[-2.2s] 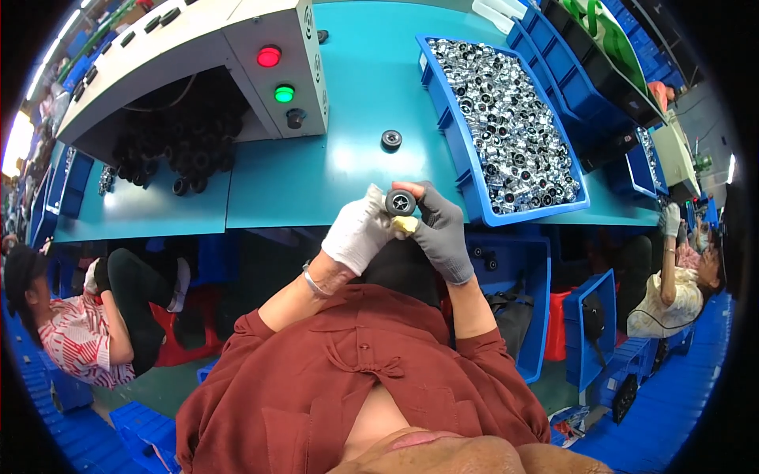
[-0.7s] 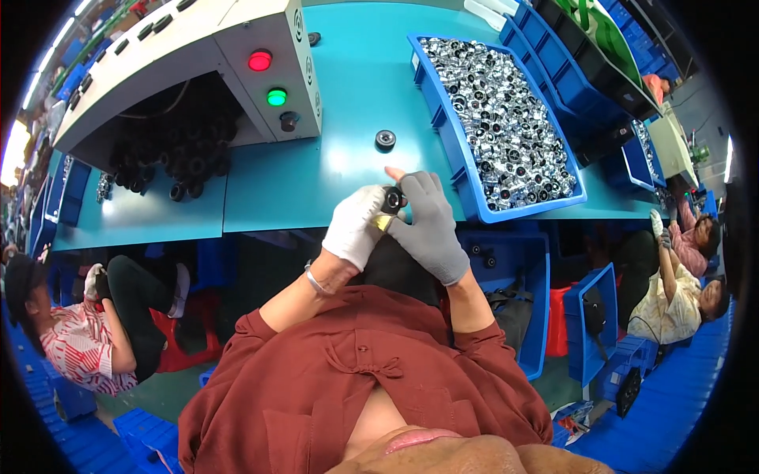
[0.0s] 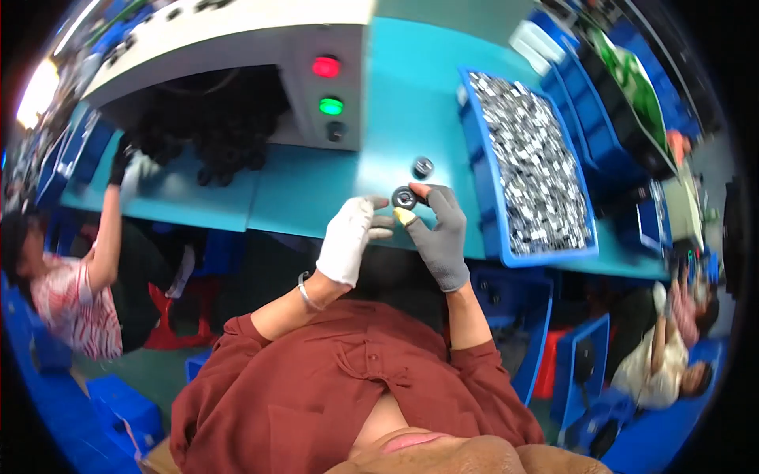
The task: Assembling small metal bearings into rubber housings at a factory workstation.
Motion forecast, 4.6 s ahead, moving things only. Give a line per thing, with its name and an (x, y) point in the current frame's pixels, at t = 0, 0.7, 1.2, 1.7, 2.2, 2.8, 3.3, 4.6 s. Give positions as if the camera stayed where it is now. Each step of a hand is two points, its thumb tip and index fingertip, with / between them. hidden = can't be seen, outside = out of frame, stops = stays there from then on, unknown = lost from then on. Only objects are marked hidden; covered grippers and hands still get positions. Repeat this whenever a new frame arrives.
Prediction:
black rubber wheel with metal hub: (404, 198) (426, 171) stops
black rubber ring housing: hidden hidden hidden hidden (296, 170) (266, 138) hidden (330, 189)
left hand: (363, 201)/(379, 198) (280, 122)/(275, 107) (274, 133)/(275, 117) (265, 122)/(263, 105) (292, 170)/(299, 166) (282, 139)/(268, 128) (273, 85)/(269, 78) (311, 199)/(333, 170)
right hand: (405, 213)/(413, 190) (508, 215)/(543, 65) (684, 244)/(695, 118) (707, 281)/(715, 181) (545, 187)/(544, 178) (533, 183)/(528, 174) (530, 181)/(533, 176) (506, 228)/(508, 209)

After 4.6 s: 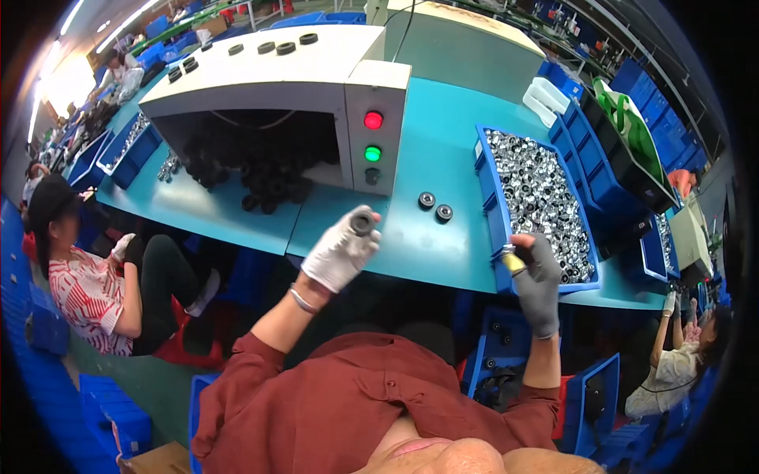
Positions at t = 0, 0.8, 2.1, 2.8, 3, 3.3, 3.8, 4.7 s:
black rubber ring housing: (362, 223) (424, 276) (422, 278) (424, 270) (424, 269) (431, 265) (440, 266) (439, 253)
small shiny metal bearing: (508, 249) (449, 285) (428, 276) (437, 271) (432, 274) (435, 272) (440, 270) (439, 257)
left hand: (346, 229)/(365, 207) (416, 278)/(429, 259) (432, 297)/(428, 259) (421, 283)/(422, 257) (422, 280)/(424, 257) (428, 266)/(433, 262) (438, 273)/(441, 261) (436, 261)/(437, 247)
right hand: (511, 258)/(513, 241) (457, 300)/(452, 277) (431, 287)/(436, 271) (436, 288)/(446, 266) (437, 287)/(436, 268) (441, 285)/(440, 265) (443, 283)/(447, 259) (448, 266)/(448, 250)

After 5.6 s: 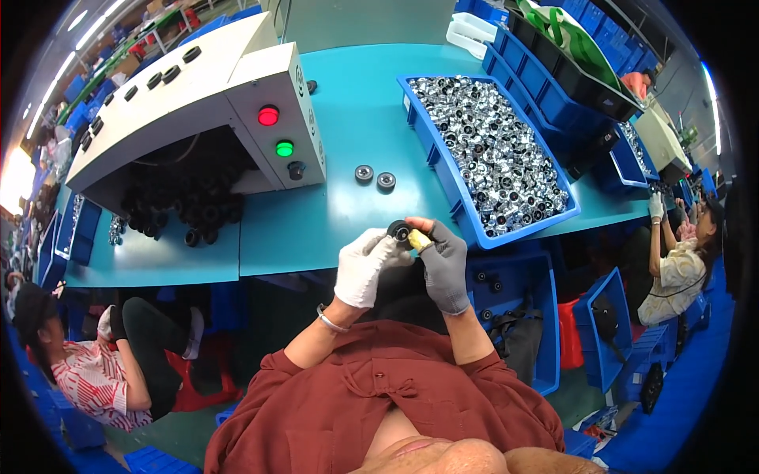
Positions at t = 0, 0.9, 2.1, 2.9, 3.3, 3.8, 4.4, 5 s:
black rubber ring housing: (400, 232) (394, 242) (385, 241) (396, 251) (398, 242) (395, 246) (366, 240) (368, 236)
small shiny metal bearing: (402, 235) hidden hidden (394, 253) (394, 250) (395, 246) (366, 239) (373, 235)
left hand: (389, 238)/(395, 230) (394, 246)/(393, 231) (383, 241)/(386, 242) (381, 243)/(393, 246) (397, 250)/(396, 240) (376, 234)/(401, 230) (352, 229)/(378, 228) (354, 231)/(378, 226)
right hand: (417, 243)/(406, 221) (409, 250)/(403, 232) (406, 253)/(395, 235) (392, 266)/(390, 240) (400, 259)/(401, 235) (403, 258)/(396, 233) (369, 257)/(367, 229) (384, 248)/(367, 215)

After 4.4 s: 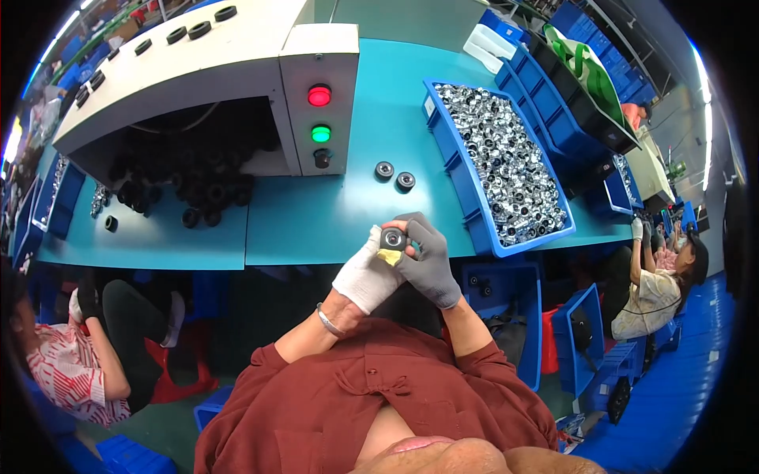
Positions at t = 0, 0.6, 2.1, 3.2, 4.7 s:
black rubber ring housing: (393, 239) (396, 234) (402, 224) (394, 186) (394, 186)
small shiny metal bearing: (393, 238) (401, 233) (399, 224) (394, 185) (394, 185)
left hand: (373, 226)/(399, 228) (373, 228)/(394, 226) (397, 223)/(402, 225) (263, 106)/(255, 88) (297, 216)/(295, 191)
right hand: (389, 256)/(388, 227) (404, 248)/(393, 214) (411, 239)/(403, 210) (491, 217)/(496, 208) (521, 174)/(526, 168)

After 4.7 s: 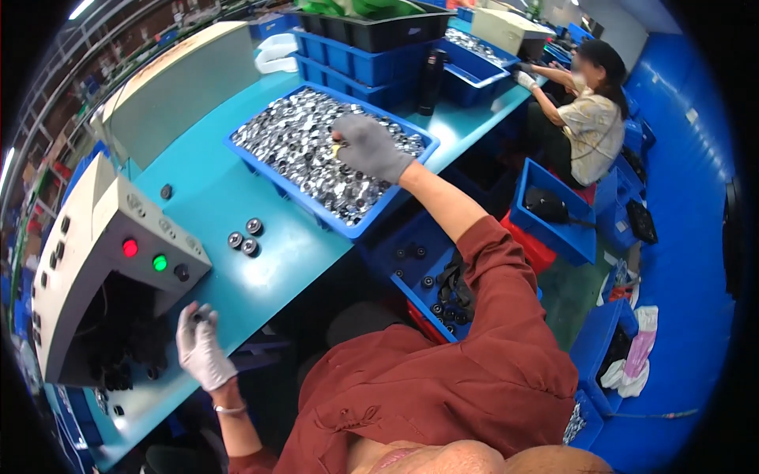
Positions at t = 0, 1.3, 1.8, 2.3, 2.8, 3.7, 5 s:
black rubber ring housing: (199, 316) (290, 279) (298, 282) (298, 279) (298, 283) (303, 282) (295, 287)
small shiny metal bearing: hidden (316, 263) (315, 274) (307, 277) hidden hidden (299, 290)
left hand: (201, 322)/(189, 305) (283, 291)/(284, 265) (309, 290)/(284, 275) (306, 290)/(293, 276) (299, 291)/(300, 281) (306, 291)/(305, 280) (301, 293)/(292, 281)
right hand: (343, 145)/(343, 137) (322, 265)/(311, 255) (327, 273)/(310, 269) (317, 286)/(306, 273) (314, 291)/(300, 281) stops

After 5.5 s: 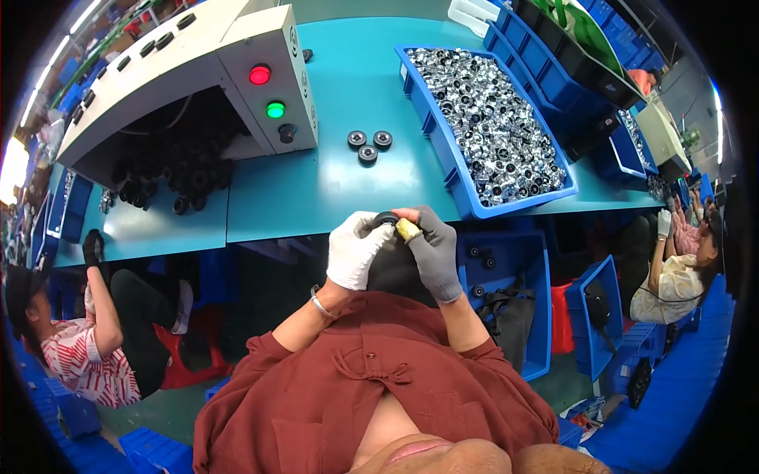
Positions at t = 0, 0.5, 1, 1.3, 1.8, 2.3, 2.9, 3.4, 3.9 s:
black rubber ring housing: (385, 222) (387, 225) (389, 223) (383, 225) (385, 228) (392, 231) (391, 225) (389, 225) (400, 233)
right hand: (405, 228)/(394, 214) (404, 235)/(394, 219) (405, 223)/(394, 216) (403, 224)/(397, 203) (401, 231)/(390, 219) (391, 249)/(387, 214) (390, 242)/(398, 205) (397, 237)/(398, 211) (397, 245)/(398, 217)

